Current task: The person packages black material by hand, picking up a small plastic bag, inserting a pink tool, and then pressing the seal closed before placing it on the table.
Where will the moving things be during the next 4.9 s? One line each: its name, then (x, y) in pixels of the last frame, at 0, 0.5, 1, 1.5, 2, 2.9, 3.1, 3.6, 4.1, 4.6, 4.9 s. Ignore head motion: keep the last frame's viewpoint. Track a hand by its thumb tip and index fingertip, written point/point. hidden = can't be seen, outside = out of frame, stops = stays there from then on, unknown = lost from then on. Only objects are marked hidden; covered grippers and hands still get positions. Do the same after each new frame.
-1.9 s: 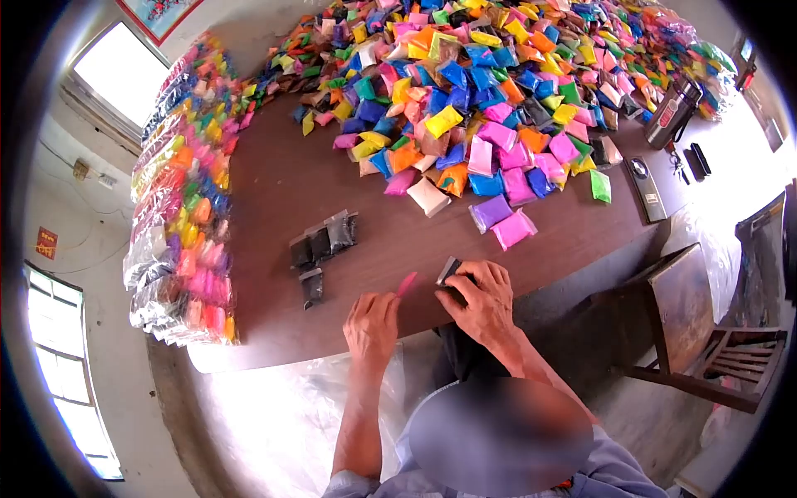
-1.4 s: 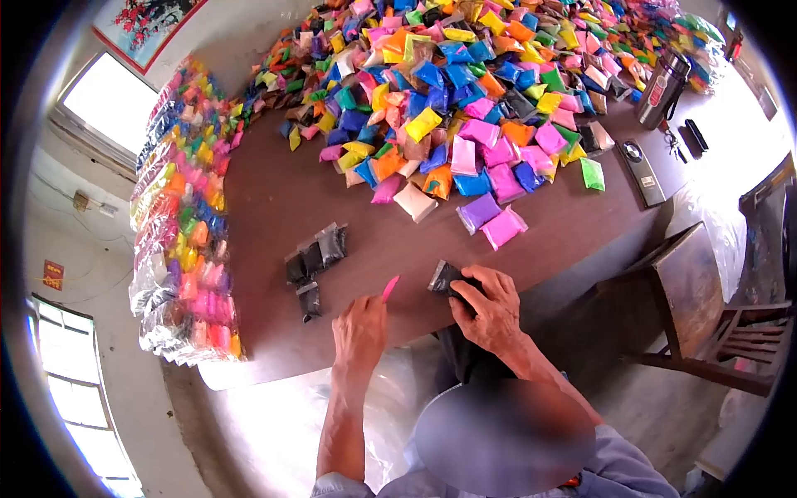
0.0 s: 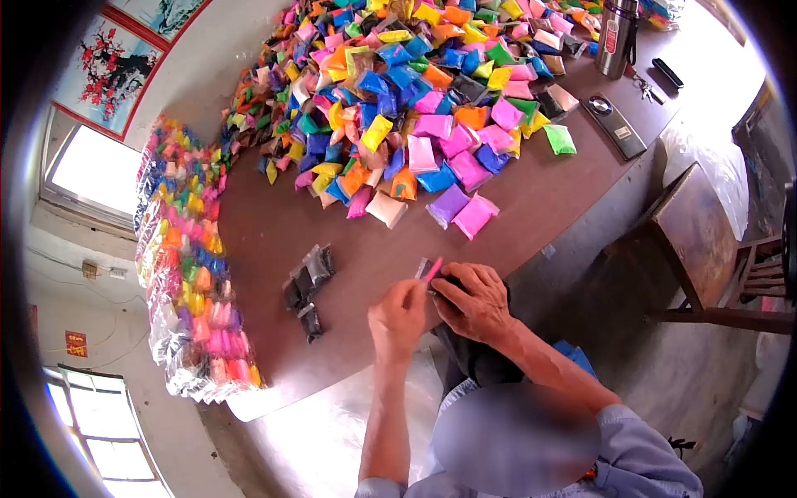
pink plastic tool: (432, 271) (424, 261) (419, 280) (431, 284) (431, 286) (422, 266) (426, 268) (417, 279) (418, 278) (415, 284) (406, 284)
left hand: (419, 285)/(416, 284) (413, 271)/(409, 271) (411, 292)/(406, 294) (420, 301)/(417, 299) (418, 301)/(416, 300) (407, 277)/(405, 276) (417, 282)/(413, 282) (408, 292)/(404, 294) (410, 294)/(406, 296) (409, 299)/(405, 300) (399, 299)/(396, 302)

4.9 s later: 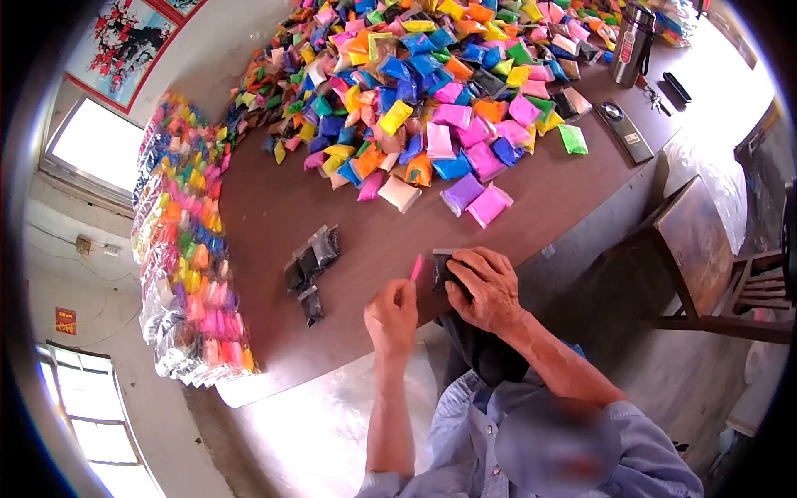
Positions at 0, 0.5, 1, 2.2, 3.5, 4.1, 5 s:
pink plastic tool: (416, 269) (405, 282) (409, 284) (421, 281) (406, 282) (436, 291) (417, 266)
small bag of black material: (445, 270) (442, 274) (437, 275) (438, 281) stops
left hand: (408, 284)/(405, 287) (403, 298)/(401, 299) (405, 300)/(401, 302) (418, 298)/(416, 301) (405, 299)/(402, 303) (428, 309)/(425, 310) (409, 281)/(409, 285)
right hand: (456, 284)/(454, 266) (455, 283)/(452, 266) (452, 281)/(451, 266) (449, 298)/(452, 280) stops

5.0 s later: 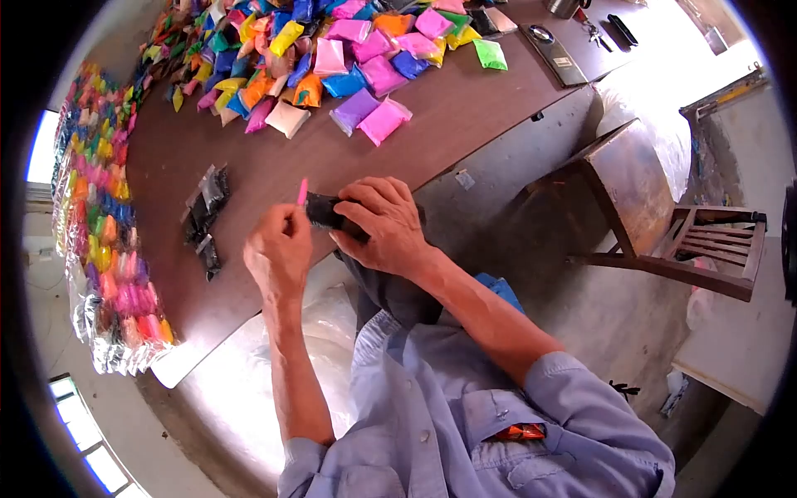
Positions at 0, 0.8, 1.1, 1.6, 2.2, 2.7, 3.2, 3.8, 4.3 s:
pink plastic tool: (303, 194) (319, 216) (298, 212) (306, 201) (318, 209) (337, 201) (259, 235) (183, 297) (184, 294)
small bag of black material: (325, 210) (334, 214) (332, 212) (335, 213) (335, 217) (339, 218) (332, 221) (333, 223) (233, 253)
left hand: (295, 212)/(295, 217) (309, 235)/(307, 237) (289, 228)/(285, 228) (294, 215)/(290, 217) (305, 222)/(303, 222) (320, 212)/(316, 212) (257, 253)/(255, 252) (187, 308)/(188, 310) (189, 308)/(188, 309)
right hand: (342, 234)/(342, 210) (342, 246)/(330, 225) (340, 244)/(330, 225) (344, 241)/(333, 224) (356, 239)/(339, 223) (358, 240)/(339, 223) (348, 248)/(334, 221) (343, 248)/(323, 222) (237, 270)/(215, 255)

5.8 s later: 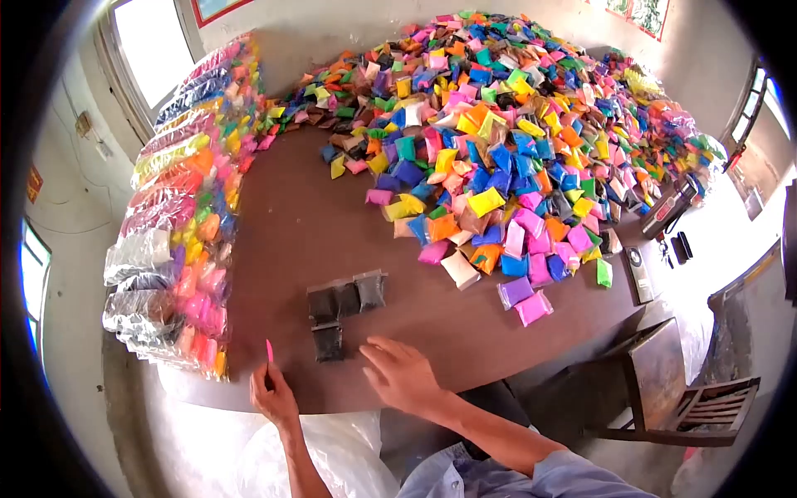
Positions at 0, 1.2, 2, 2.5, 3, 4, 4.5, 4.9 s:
pink plastic tool: (270, 354) (268, 355) (271, 353) (283, 359) (286, 367) stops
small bag of black material: hidden hidden (532, 231) (473, 343) (472, 348) (466, 350) (466, 342) (472, 340)
left hand: (269, 367)/(268, 368) (267, 368)/(267, 368) (270, 367)/(269, 367) (279, 369)/(275, 370) (468, 351)/(459, 348) (470, 354)/(459, 367) (466, 352)/(454, 365) (468, 356)/(453, 370)
right hand: (370, 368)/(366, 348) (511, 228)/(515, 219) (545, 230)/(546, 235) (482, 341)/(481, 330) (477, 350)/(479, 339) (481, 346)/(480, 340) (479, 342)/(482, 335) (487, 342)/(489, 331)

